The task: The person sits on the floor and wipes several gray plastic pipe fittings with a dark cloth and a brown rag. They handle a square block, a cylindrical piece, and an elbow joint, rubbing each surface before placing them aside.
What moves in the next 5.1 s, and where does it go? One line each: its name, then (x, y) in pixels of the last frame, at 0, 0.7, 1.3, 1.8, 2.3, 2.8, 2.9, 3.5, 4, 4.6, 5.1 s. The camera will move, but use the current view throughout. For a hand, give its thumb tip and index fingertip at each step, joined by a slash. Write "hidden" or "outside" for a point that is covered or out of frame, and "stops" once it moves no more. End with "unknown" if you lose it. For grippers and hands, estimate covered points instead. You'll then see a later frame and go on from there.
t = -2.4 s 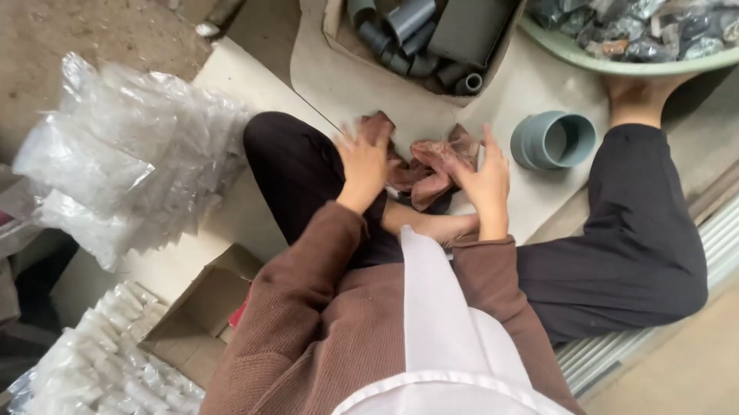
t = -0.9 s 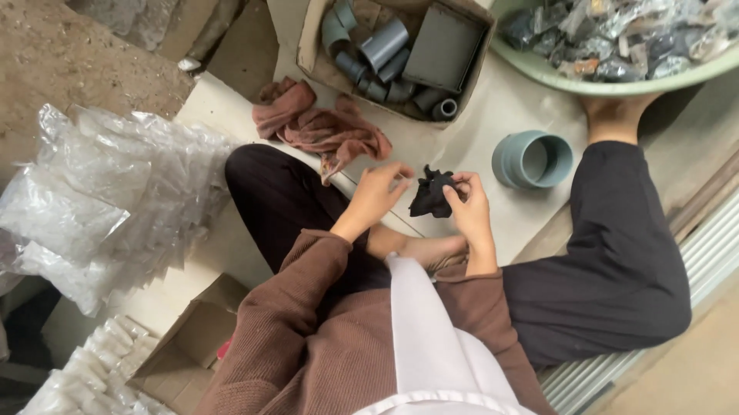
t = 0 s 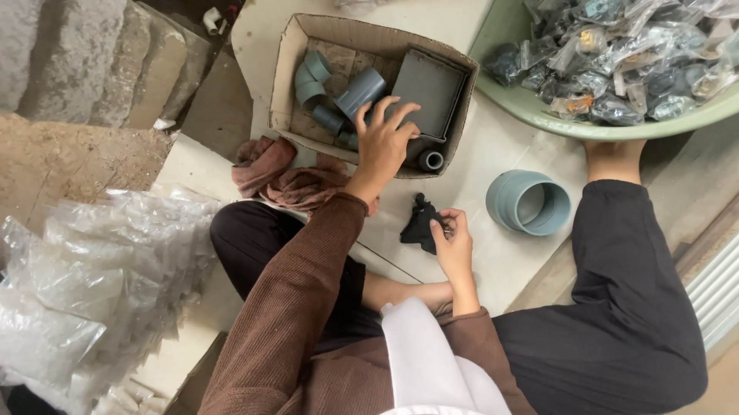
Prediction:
small black cloth: (421, 226) (460, 237) (403, 245) (398, 218) (392, 230) (386, 223) (412, 207) (428, 204) (425, 204) (422, 204) (387, 226)
square gray plastic cap: (428, 92) (406, 200) (405, 216) (407, 218) (407, 225) (409, 223) (398, 225) (399, 224) (397, 221) (399, 224) (407, 229)
left hand: (416, 129)/(413, 134) (374, 245)/(372, 241) (380, 239)/(380, 239) (376, 237)/(367, 219) (375, 238)/(367, 217) (375, 235)/(369, 216) (375, 235)/(367, 215) (371, 234)/(364, 213) (370, 232)/(364, 213) (374, 234)/(368, 213) (377, 233)/(374, 212)
right hand: (436, 222)/(443, 215) (463, 244)/(482, 237) (397, 242)/(401, 227) (392, 240)/(386, 224) (379, 253)/(374, 228) (380, 246)/(366, 224) (403, 223)/(396, 198) (418, 232)/(421, 206) (416, 226)/(417, 199) (416, 226)/(418, 200) (378, 264)/(383, 229)

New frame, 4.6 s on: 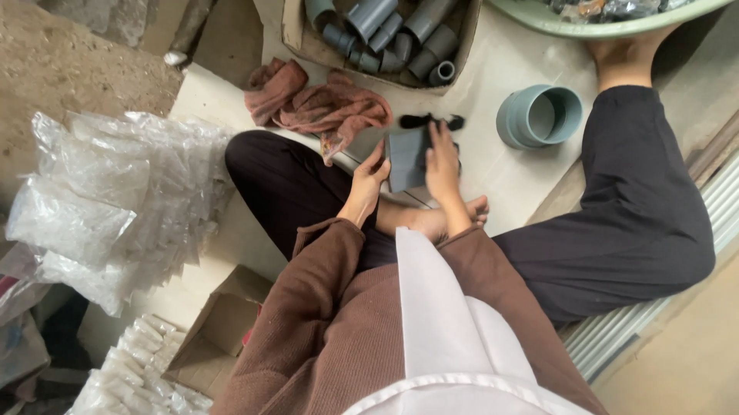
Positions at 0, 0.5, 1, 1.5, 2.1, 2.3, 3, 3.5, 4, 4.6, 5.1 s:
small black cloth: (436, 124) (403, 144) (436, 143) (468, 143) (413, 144) (410, 149) (411, 144) (401, 139) (410, 142) (407, 139) (421, 158)
square gray plastic cap: (412, 158) (421, 161) (423, 161) (412, 155) (407, 150) (409, 140) (411, 155) (407, 151) stops
left hand: (389, 156)/(383, 137) (393, 153)/(390, 132) (383, 126)/(403, 101) (380, 133)/(379, 140) (395, 125)/(392, 128) (387, 119)/(385, 126) (389, 134)/(388, 137) (387, 131)/(385, 130) (388, 133)/(386, 130) (385, 136)/(382, 136) (382, 135)/(378, 134)
right hand: (431, 148)/(433, 120) (393, 187)/(400, 144) (443, 145)/(443, 143) (508, 140)/(484, 120) (407, 159)/(405, 143) (398, 163)/(396, 156) (401, 145)/(403, 140) (394, 142)/(395, 138) (408, 141)/(411, 136) (406, 141)/(410, 134) (413, 173)/(409, 173)

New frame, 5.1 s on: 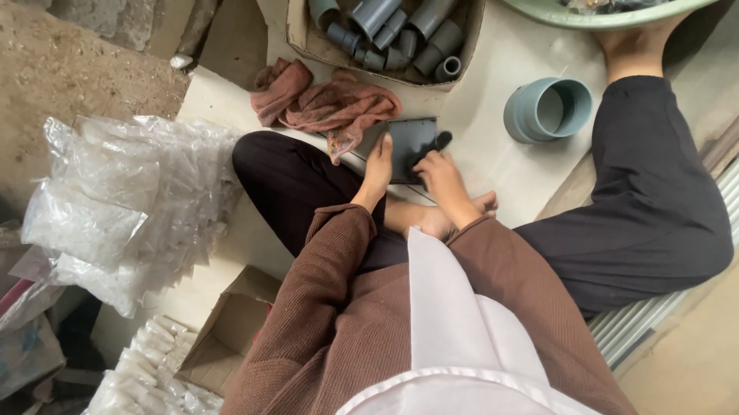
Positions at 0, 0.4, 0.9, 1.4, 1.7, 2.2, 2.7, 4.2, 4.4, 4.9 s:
small black cloth: (427, 154) (422, 148) (413, 147) (412, 146) (419, 120) (411, 122) (415, 114) (457, 124) (445, 132) (415, 151)
square gray plastic cap: (411, 149) (414, 141) (409, 135) (401, 131) (403, 142) (405, 147) (409, 151) (402, 128) (413, 116) (388, 103)
left hand: (388, 132)/(384, 131) (388, 129)/(385, 118) (384, 128)/(378, 118) (375, 127)/(369, 118) (383, 129)/(379, 122) (385, 124)/(384, 120) (392, 131)/(391, 129) (364, 108)/(359, 99) (375, 105)/(372, 90) (347, 96)/(343, 80)
right hand: (420, 170)/(416, 170) (410, 169)/(408, 172) (402, 168)/(397, 169) (401, 163)/(396, 159) (411, 126)/(412, 118) (402, 138)/(396, 132) (415, 120)/(413, 109) (468, 118)/(465, 105) (406, 168)/(400, 156) (425, 142)/(411, 139)

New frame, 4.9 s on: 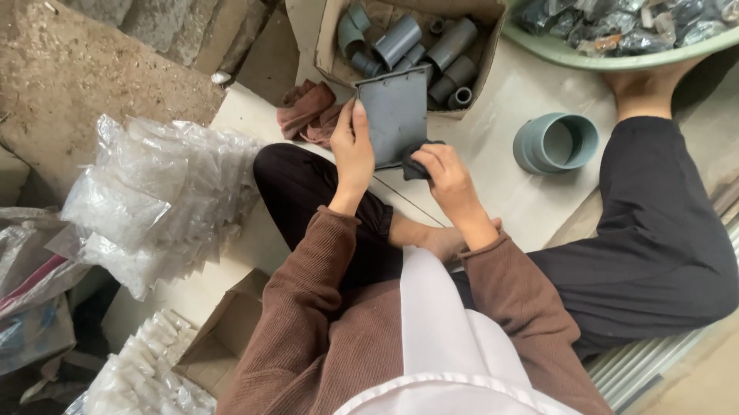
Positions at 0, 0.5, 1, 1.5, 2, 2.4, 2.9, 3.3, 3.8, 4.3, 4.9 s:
small black cloth: (417, 164) (453, 145) (425, 147) (455, 132) (462, 144) (436, 155) (455, 153) (423, 152) (433, 123) (430, 152) (421, 131)
square gray plastic cap: (395, 118) (394, 112) (399, 114) (424, 145) (416, 141) (420, 127) (419, 152) (415, 156) (410, 151) stops
left hand: (357, 108)/(356, 94) (355, 121)/(348, 106) (364, 124)/(359, 108) (393, 139)/(390, 124) (385, 134)/(384, 118) (393, 156)/(417, 123) (420, 158)/(421, 135) (414, 166)/(411, 153) (412, 157)/(403, 145) (415, 151)/(407, 140) (396, 155)/(392, 147)
right hand: (427, 156)/(414, 152) (460, 144)/(454, 133) (416, 160)/(415, 149) (444, 125)/(449, 119) (493, 124)/(491, 116) (435, 148)/(442, 138) (448, 144)/(461, 135) (410, 184)/(414, 165) (438, 142)/(433, 132) (418, 161)/(417, 147) (419, 156)/(415, 137)

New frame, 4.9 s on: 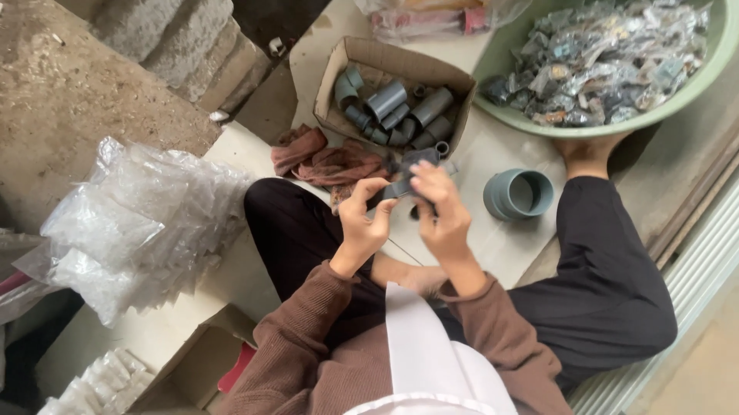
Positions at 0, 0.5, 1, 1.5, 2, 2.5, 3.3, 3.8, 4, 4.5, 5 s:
brown rag: (326, 160) (326, 160) (326, 160) (326, 160) (326, 160) (326, 160) (326, 160) (326, 160) (326, 160) (371, 162) (431, 177)
small black cloth: (420, 171) (444, 167) (446, 177) (415, 181) (416, 186) (493, 183) (460, 196) stops
square gray plastic cap: (402, 188) (413, 193) (417, 204) (390, 195) (390, 194) (398, 190) (400, 206) (396, 199) (389, 205) (355, 197) (398, 191)
left hand: (391, 194)/(388, 187) (390, 202)/(386, 194) (390, 214)/(387, 205) (388, 193)/(387, 185) (394, 193)/(391, 184) (359, 171)/(357, 169) (367, 191)/(366, 192) (392, 219)/(392, 212) (386, 228)/(388, 221) (345, 208)/(354, 198) (391, 210)/(401, 204)
right hand: (413, 194)/(411, 178) (458, 173)/(456, 167) (448, 173)/(446, 166) (398, 197)/(395, 185) (402, 197)/(406, 183) (542, 196)/(525, 160) (470, 185)/(474, 170) (440, 186)/(439, 173) (399, 179)/(402, 169) (443, 210)/(448, 206) (439, 202)/(448, 191)

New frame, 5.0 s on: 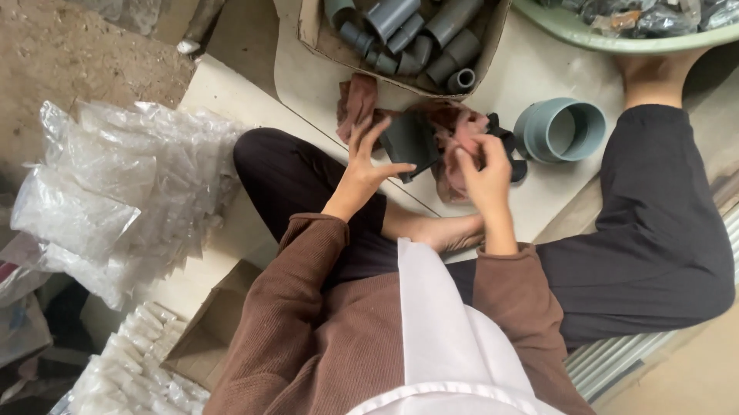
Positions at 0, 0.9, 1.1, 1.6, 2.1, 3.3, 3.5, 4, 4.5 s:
brown rag: (453, 144) (436, 117) (441, 122) (438, 124) (421, 129) (428, 134) (414, 132) (435, 132) (434, 135)
square gray plastic cap: (410, 144) (389, 149) (387, 148) (387, 147) (375, 150) (383, 146) (369, 139) (385, 151) (386, 155)
left hand: (401, 166)/(414, 161) (371, 132)/(380, 124) (366, 126)/(370, 119) (363, 130)/(361, 121) (354, 123)/(364, 113) (356, 132)/(359, 126) (360, 126)/(361, 121) (360, 131)/(361, 122) (364, 131)/(364, 122)
right hand: (459, 151)/(471, 137) (417, 133)/(423, 133) (414, 125)/(423, 123) (414, 156)/(417, 152) (395, 128)/(398, 122) (402, 151)/(408, 149) (384, 138)/(386, 137) (415, 125)/(417, 125) (424, 127)/(421, 132)

